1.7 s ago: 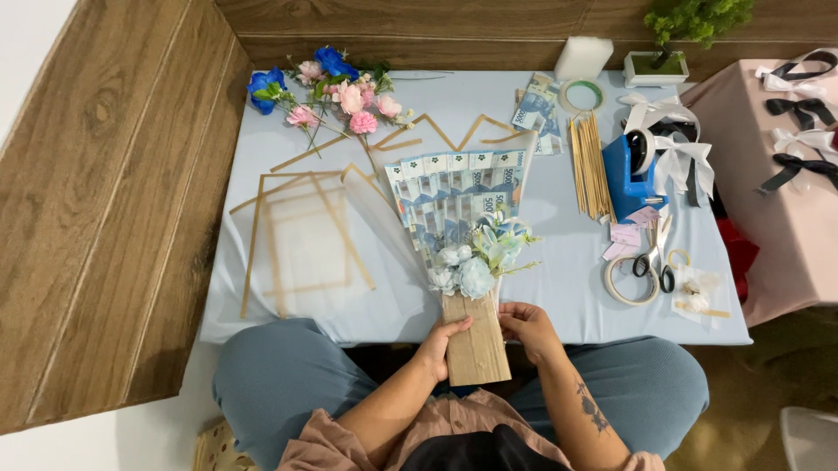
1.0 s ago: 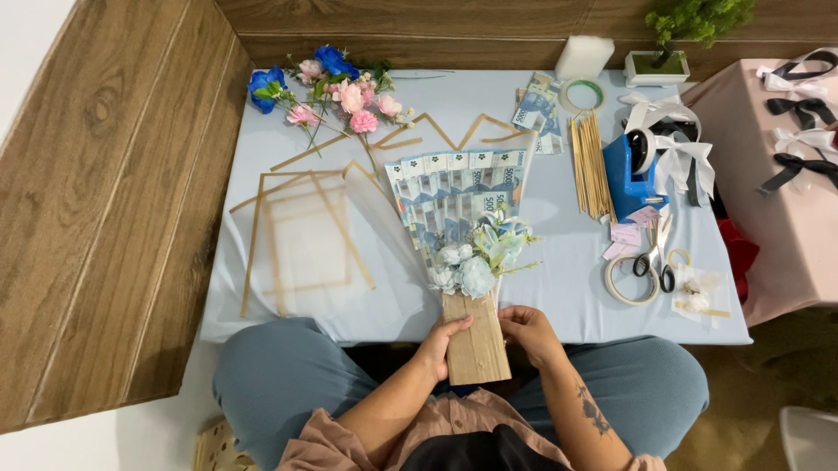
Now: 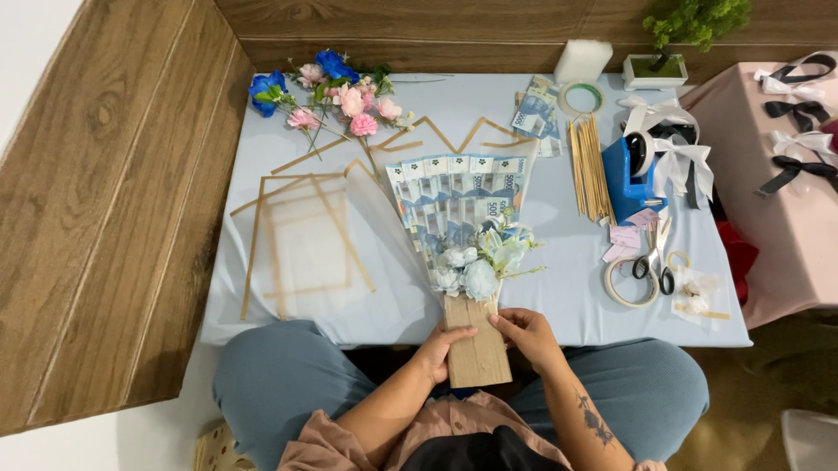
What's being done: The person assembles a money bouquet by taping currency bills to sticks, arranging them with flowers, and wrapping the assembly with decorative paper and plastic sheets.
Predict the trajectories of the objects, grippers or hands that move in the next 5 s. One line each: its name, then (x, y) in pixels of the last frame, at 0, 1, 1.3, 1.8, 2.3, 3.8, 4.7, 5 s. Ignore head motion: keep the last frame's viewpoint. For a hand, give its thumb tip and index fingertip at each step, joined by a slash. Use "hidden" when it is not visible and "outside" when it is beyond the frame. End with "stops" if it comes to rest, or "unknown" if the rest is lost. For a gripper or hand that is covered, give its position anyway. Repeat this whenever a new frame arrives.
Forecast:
left hand: (482, 327)/(470, 314) (485, 325)/(468, 311) (425, 274)/(397, 266) (409, 267)/(401, 265) (407, 269)/(400, 264) (422, 275)/(390, 251) (420, 277)/(405, 248) (423, 276)/(382, 243)
right hand: (490, 316)/(495, 316) (486, 317)/(492, 320) (485, 321)/(494, 322) (475, 331)/(491, 321) (480, 328)/(494, 319) (476, 331)/(499, 312) (465, 346)/(498, 301) (463, 346)/(497, 300)

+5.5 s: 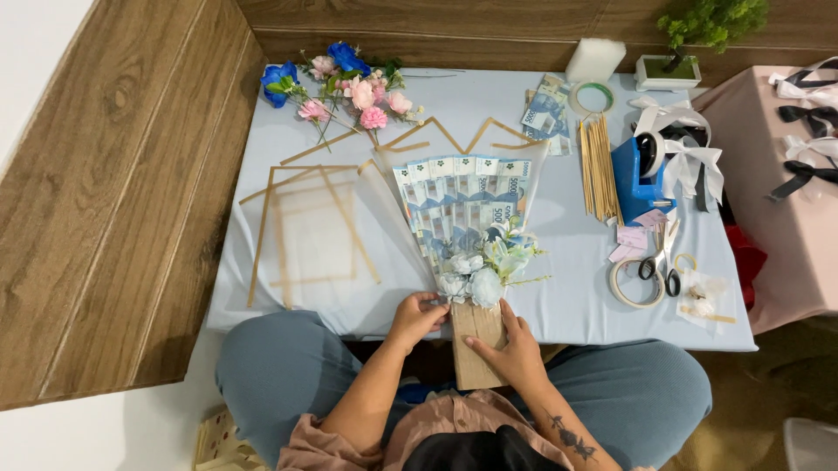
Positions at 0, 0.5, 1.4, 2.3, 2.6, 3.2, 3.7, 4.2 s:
money bouquet with flowers and translucent wrap: (469, 246) (470, 246) (472, 236) (478, 237) (477, 251) (481, 257) stops
left hand: (448, 303)/(440, 298) (475, 322)/(460, 299) (470, 323)/(456, 300) (475, 327)/(468, 299) (481, 328)/(467, 302) (420, 258)/(420, 251) (392, 198)/(368, 197) (378, 201)/(382, 189)
right hand: (469, 342)/(503, 298) (473, 337)/(507, 299) (511, 311)/(512, 310) (503, 315)/(501, 317) (489, 324)/(495, 321) (489, 330)/(500, 324) (494, 329)/(505, 318) (502, 341)/(520, 321)

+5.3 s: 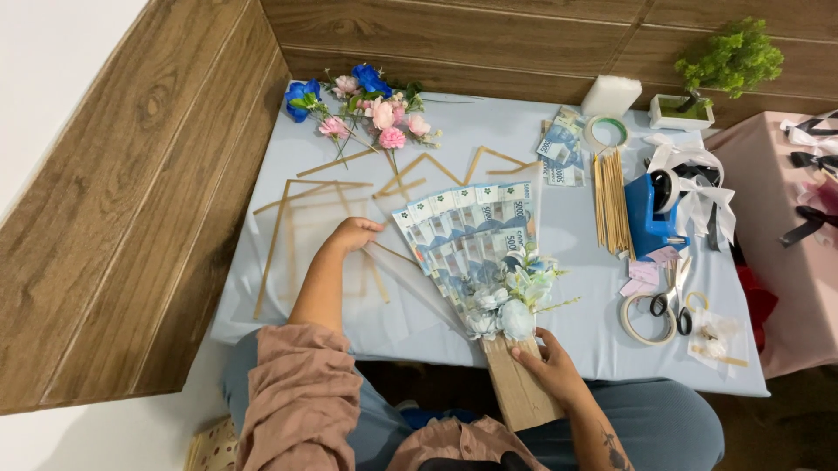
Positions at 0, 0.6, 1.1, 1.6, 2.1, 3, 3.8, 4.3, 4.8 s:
left hand: (373, 237)/(383, 229) (378, 228)/(355, 213) (372, 230)/(357, 213) (396, 246)/(415, 236) (409, 256)/(397, 244) (434, 256)/(432, 242) (431, 258)/(424, 237) (422, 234)/(435, 222) (425, 209)/(434, 209)
right hand: (515, 349)/(534, 330) (514, 347)/(530, 329) (513, 346)/(522, 334) (509, 347)/(518, 331) (509, 346)/(520, 331) (491, 346)/(501, 337) stops

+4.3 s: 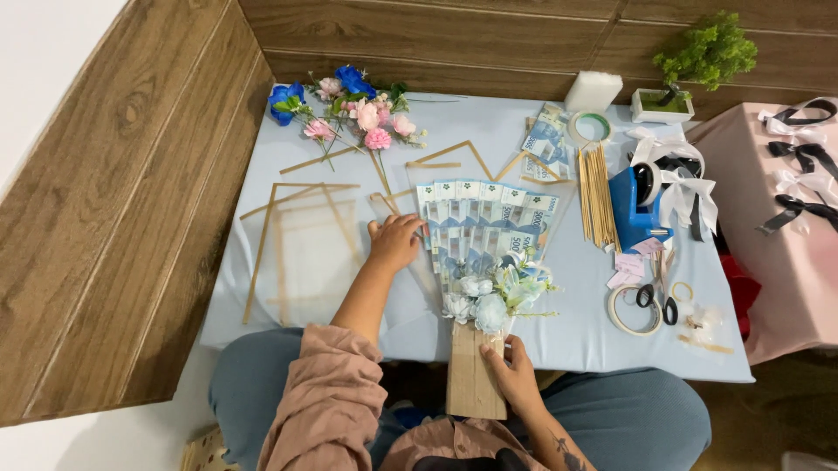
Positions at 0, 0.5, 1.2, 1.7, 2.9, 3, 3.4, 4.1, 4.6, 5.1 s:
money bouquet with flowers and translucent wrap: (479, 271) (481, 270) (489, 275) (479, 235) (466, 299) (465, 298) (464, 301) (463, 299) (457, 254) (422, 236)
left hand: (411, 237)/(424, 224) (414, 211)/(423, 211) (421, 210)/(415, 205) (402, 176)/(390, 138) (390, 188)/(385, 194) (403, 194)/(378, 207) (404, 196)/(390, 208) (391, 240)/(384, 187) (469, 438)/(476, 446) (556, 310)/(534, 285)
right hand: (486, 345)/(494, 343) (482, 346)/(498, 339) (491, 355)/(504, 343) (589, 310)/(580, 303) (586, 305)/(585, 311) (584, 303)/(585, 310) (583, 304)/(580, 311) (582, 305)/(580, 310) (585, 289)/(575, 293) (543, 298)/(541, 290)

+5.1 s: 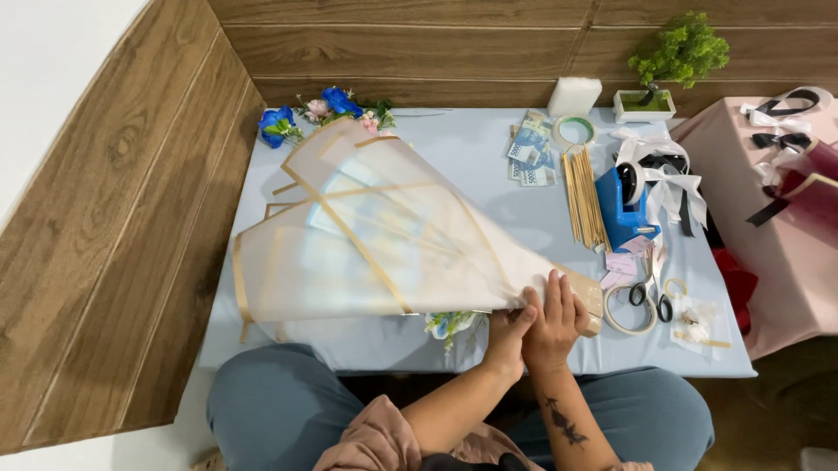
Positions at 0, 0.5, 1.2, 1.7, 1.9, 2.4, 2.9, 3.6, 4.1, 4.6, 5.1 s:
money bouquet with flowers and translucent wrap: (406, 243) (397, 215) (433, 240) (439, 245) (440, 246) (439, 248) (443, 244) (448, 249) (452, 250) stops
left hand: (542, 310)/(522, 287) (477, 302)/(475, 294) (414, 355)/(421, 323) (413, 359)/(423, 326) (413, 360)/(422, 325) (413, 359)/(421, 326) (411, 361)/(420, 328) (414, 359)/(421, 323) stops
right hand: (526, 298)/(524, 291) (476, 349)/(481, 312) (572, 181)/(567, 187) (573, 193)/(575, 198) (576, 196)/(577, 205) (583, 204)/(582, 210) (630, 203)/(633, 198) (669, 253)/(646, 223) (641, 243)/(644, 254) (664, 240)/(666, 231) (603, 204)/(621, 175)

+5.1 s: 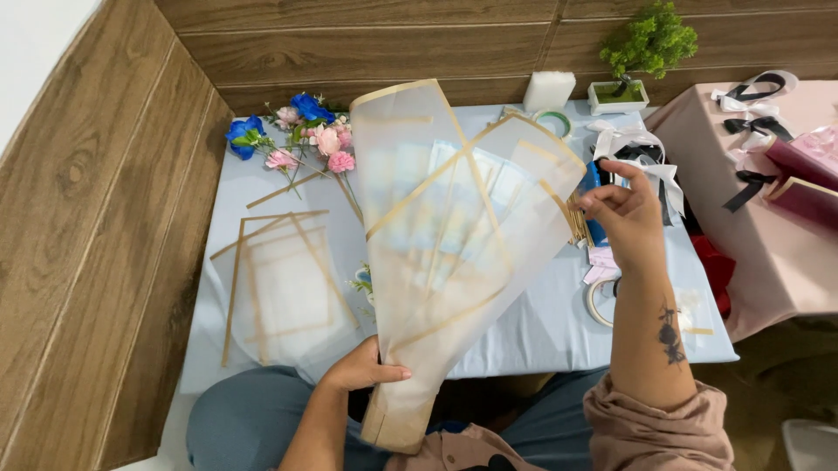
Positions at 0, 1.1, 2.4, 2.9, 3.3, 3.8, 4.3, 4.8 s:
right hand: (585, 198)/(602, 168) (540, 197)/(560, 181) (542, 194)/(558, 190) (532, 197)/(561, 194) (532, 186)/(574, 198) (577, 209)/(580, 214) (553, 199)/(629, 156) (563, 202)/(635, 167)

